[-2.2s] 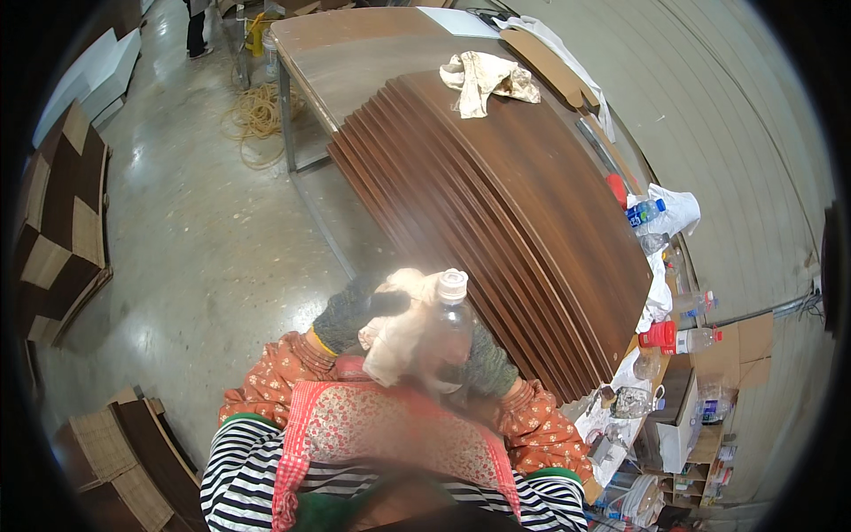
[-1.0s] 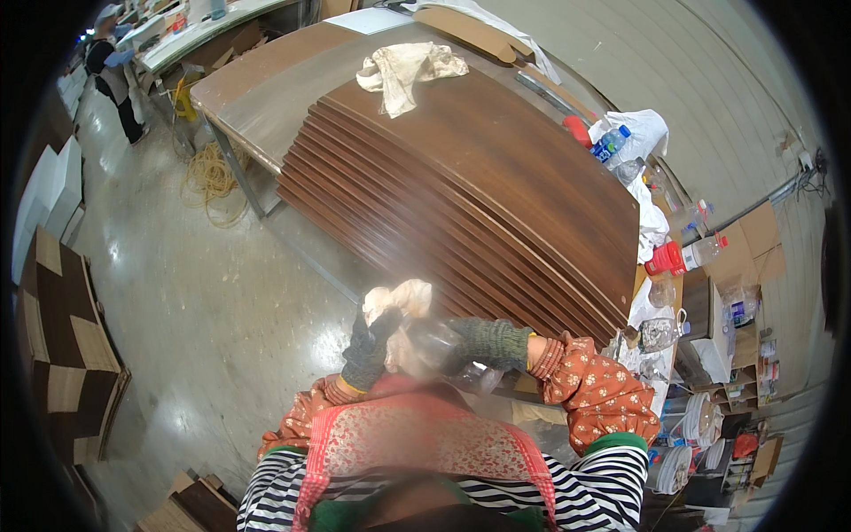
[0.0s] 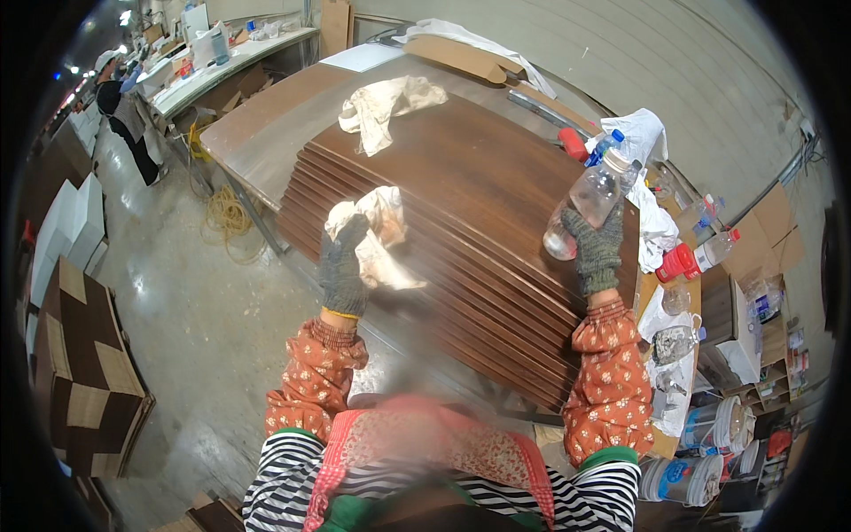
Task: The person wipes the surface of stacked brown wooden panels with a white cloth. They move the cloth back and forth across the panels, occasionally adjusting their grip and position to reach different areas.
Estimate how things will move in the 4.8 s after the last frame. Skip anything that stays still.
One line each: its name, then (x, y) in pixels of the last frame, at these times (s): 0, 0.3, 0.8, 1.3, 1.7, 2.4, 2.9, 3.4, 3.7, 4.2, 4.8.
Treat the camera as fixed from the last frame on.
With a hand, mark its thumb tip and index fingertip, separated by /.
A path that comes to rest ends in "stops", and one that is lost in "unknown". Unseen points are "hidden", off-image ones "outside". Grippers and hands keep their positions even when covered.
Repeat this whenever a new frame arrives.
stained white wiping cloth: (376, 235) (485, 240) (313, 156) (405, 200) (339, 183) (393, 225) (296, 177) (287, 174) (341, 210) (331, 204) (359, 229)
clear plastic bottle with white cap and pinkish liquid: (589, 202) (593, 220) stops
left hand: (354, 219)/(364, 206) (495, 273)/(505, 246) (321, 171)/(327, 145) (403, 230)/(419, 199) (351, 203)/(352, 178) (408, 249)/(415, 219) (316, 193)/(310, 170) (305, 190)/(297, 162) (358, 241)/(355, 207) (353, 236)/(344, 196) (386, 252)/(382, 223)
right hand: (556, 213)/(601, 181) (564, 231)/(608, 206) (588, 290)/(616, 265) (597, 285)/(623, 270) stops

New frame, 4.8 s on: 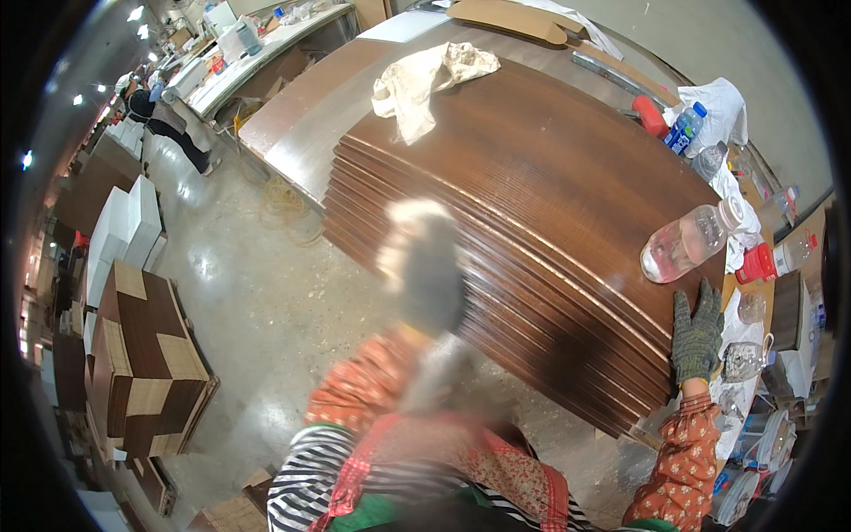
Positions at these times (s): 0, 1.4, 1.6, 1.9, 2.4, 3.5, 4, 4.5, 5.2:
stained white wiping cloth: (412, 230) (486, 296) (480, 286) (405, 249) (389, 239) (419, 289) (489, 341) (412, 302) (317, 231)
left hand: (445, 254)/(439, 222) (509, 317)/(500, 290) (501, 325)/(505, 293) (450, 280)/(439, 245) (437, 271)/(424, 234) (444, 317)/(432, 293) (489, 358)/(488, 339) (445, 326)/(433, 300) (335, 241)/(323, 218)

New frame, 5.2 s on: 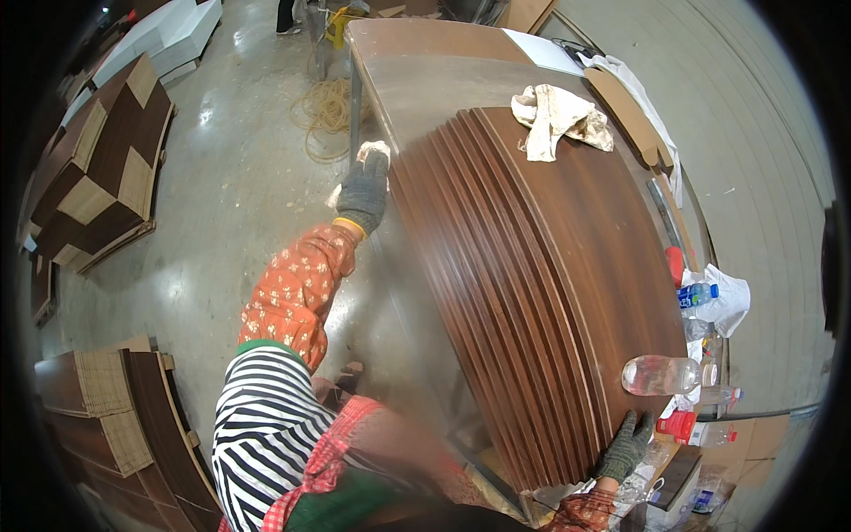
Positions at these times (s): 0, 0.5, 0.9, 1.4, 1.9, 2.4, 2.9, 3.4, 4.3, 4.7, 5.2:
stained white wiping cloth: (367, 160) (372, 192) (518, 322) (567, 463) (585, 467) (471, 259) (365, 132) (448, 73) (403, 221) (423, 230) (505, 177)
clear plastic bottle with white cap and pinkish liquid: (665, 375) (665, 375) (665, 375) (665, 375) (652, 363) (401, 199) (329, 99) (433, 66) (515, 95) (522, 64) (522, 64)
left hand: (376, 180)/(381, 152) (364, 198)/(374, 178) (498, 333)/(515, 301) (619, 395)/(658, 337) (647, 389)/(666, 353) (409, 234)/(444, 205) (351, 132)/(376, 120) (424, 89)/(450, 69) (506, 101)/(521, 89) (497, 112)/(517, 114) (567, 189)/(583, 200)
right hand: (632, 416)/(648, 414) (633, 418)/(649, 418) (573, 417)/(625, 411) (571, 473)/(585, 457) (594, 479)/(607, 456) (494, 265)/(500, 241) (380, 130)/(387, 119) (466, 68)/(482, 73) (389, 249)/(418, 260) (413, 249)/(437, 270) (488, 165)/(509, 182)

